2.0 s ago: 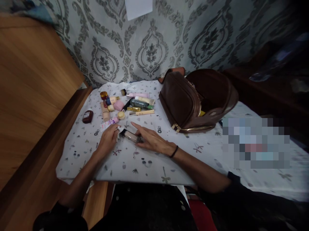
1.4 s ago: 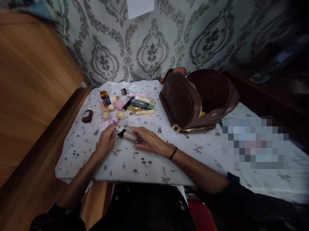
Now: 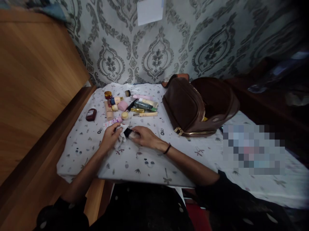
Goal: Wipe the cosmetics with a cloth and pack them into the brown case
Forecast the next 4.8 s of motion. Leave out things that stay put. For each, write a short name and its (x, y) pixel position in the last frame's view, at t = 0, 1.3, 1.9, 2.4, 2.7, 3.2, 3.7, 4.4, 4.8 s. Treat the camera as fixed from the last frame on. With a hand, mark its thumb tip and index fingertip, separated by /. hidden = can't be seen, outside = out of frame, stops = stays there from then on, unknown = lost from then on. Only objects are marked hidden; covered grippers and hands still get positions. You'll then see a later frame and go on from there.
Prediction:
foundation bottle with black cap: (131, 134) (150, 119) (149, 121) (144, 124) (148, 125) (149, 124) (182, 111) (223, 95) hidden
white wiping cloth: (121, 135) (135, 133) (135, 132) (137, 128) (140, 128) (144, 134) (142, 137) stops
left hand: (123, 127)/(124, 126) (140, 127)/(140, 127) (138, 129)/(135, 131) (137, 122)/(141, 118) (138, 127)/(143, 123) (141, 136)/(148, 135) (132, 137)/(142, 137) stops
right hand: (132, 139)/(130, 134) (144, 125)/(152, 118) (146, 123)/(147, 114) (140, 131)/(141, 121) (141, 131)/(143, 117) (145, 124)/(146, 118) (184, 111)/(186, 103) (223, 95)/(223, 86) (216, 102)/(212, 94)

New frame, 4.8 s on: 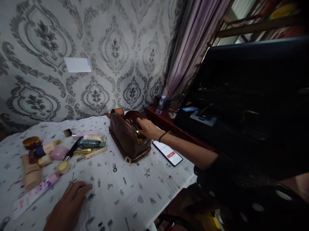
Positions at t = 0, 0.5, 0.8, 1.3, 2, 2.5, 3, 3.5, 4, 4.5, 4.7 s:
white wiping cloth: (89, 191) (89, 192) (89, 192) (88, 192) (85, 192) (52, 180) (14, 183) (33, 179) outside (46, 188) (69, 187)
dark red bottle with white cap: outside outside outside outside outside outside outside outside (20, 193) (60, 189) (75, 187)
left hand: (78, 195)/(91, 187) (79, 195)/(91, 187) (78, 196)/(90, 187) (78, 195)/(91, 187) (77, 195)/(89, 190) (43, 186)/(56, 176) (12, 186)/(26, 180) (24, 184)/(37, 173) outside unknown

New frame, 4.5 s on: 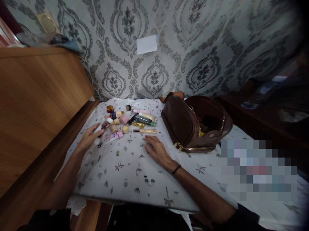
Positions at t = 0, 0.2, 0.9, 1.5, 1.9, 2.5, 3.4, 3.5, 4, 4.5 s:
white wiping cloth: (118, 137) (130, 142) (126, 148) (127, 144) (125, 141) (138, 146) (144, 149) (144, 149) (124, 148) (144, 150)
dark red bottle with white cap: (124, 142) (133, 145) (136, 149) (135, 149) (134, 149) (137, 150) (140, 151) (140, 151) (134, 149) (133, 147)
right hand: (144, 145)/(142, 140) (140, 153)/(139, 139) (140, 155)/(138, 143) (141, 155)/(138, 144) (143, 153)/(140, 146) stops

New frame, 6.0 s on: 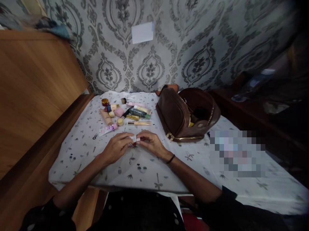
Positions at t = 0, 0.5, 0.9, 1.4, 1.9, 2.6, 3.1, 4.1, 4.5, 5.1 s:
white wiping cloth: (133, 138) (116, 142) (127, 140) (132, 141) (123, 148) (124, 144) (133, 141) (128, 146) (121, 153) (123, 151)
dark red bottle with white cap: (134, 142) (128, 142) (132, 141) (134, 141) (131, 143) (131, 144) (133, 145) (131, 149) stops
left hand: (126, 141)/(133, 144) (110, 146)/(117, 148) (120, 144)/(127, 145) (126, 146)/(133, 146) (116, 153)/(125, 153) (123, 145)/(130, 141) (128, 147)/(136, 145) (125, 145)/(132, 142) (121, 149)/(128, 145) (124, 154)/(128, 145)

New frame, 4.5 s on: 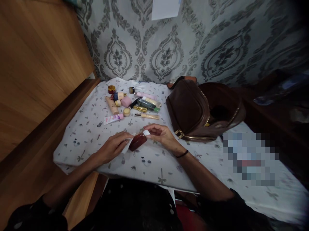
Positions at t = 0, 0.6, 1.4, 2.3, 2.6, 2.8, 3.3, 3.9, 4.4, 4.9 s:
white wiping cloth: (127, 144) (129, 142) (133, 131) (134, 125) (135, 126) (134, 126) (133, 132) (136, 127) (134, 133) (143, 137)
dark red bottle with white cap: (138, 141) (139, 141) (145, 126) (147, 126) (148, 127) (147, 126) (148, 127) (152, 126) (148, 135) (155, 125)
left hand: (128, 141)/(136, 138) (129, 146)/(134, 137) (135, 129)/(136, 122) (134, 128)/(139, 124) (140, 131)/(140, 119) (140, 129)/(137, 117) (142, 127)/(142, 127) (137, 125)/(139, 118) (142, 120)/(138, 128) (147, 141)/(149, 128)
right hand: (146, 137)/(145, 130) (144, 139)/(144, 134) (152, 125)/(151, 122) (151, 126)/(154, 125) (150, 128)/(153, 125) (149, 128)/(153, 124) (147, 135)/(149, 121) (147, 131)/(147, 121) (140, 143)/(140, 128) (146, 132)/(154, 119)

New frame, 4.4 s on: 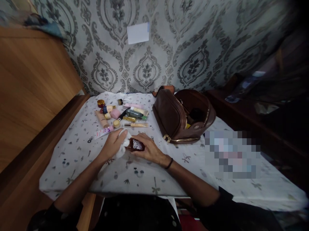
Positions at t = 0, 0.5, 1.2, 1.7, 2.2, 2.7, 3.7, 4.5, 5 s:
white wiping cloth: (122, 144) (133, 147) (128, 145) hidden hidden hidden hidden hidden hidden
dark red bottle with white cap: (136, 145) (141, 134) (153, 148) (213, 100) (212, 109) (207, 112) (201, 118) hidden hidden
left hand: (128, 131)/(126, 139) (136, 150)/(137, 137) (130, 151)/(133, 138) (185, 121)/(184, 117) (191, 134)/(186, 127) (189, 138)/(188, 131) (189, 136)/(185, 133) stops
right hand: (130, 154)/(128, 139) (133, 142)/(140, 129) (157, 150)/(156, 142) (224, 102)/(221, 95) (222, 106)/(215, 109) (216, 104)/(218, 106) (204, 112)/(200, 113) (194, 113)/(192, 114) (201, 116)/(201, 116)

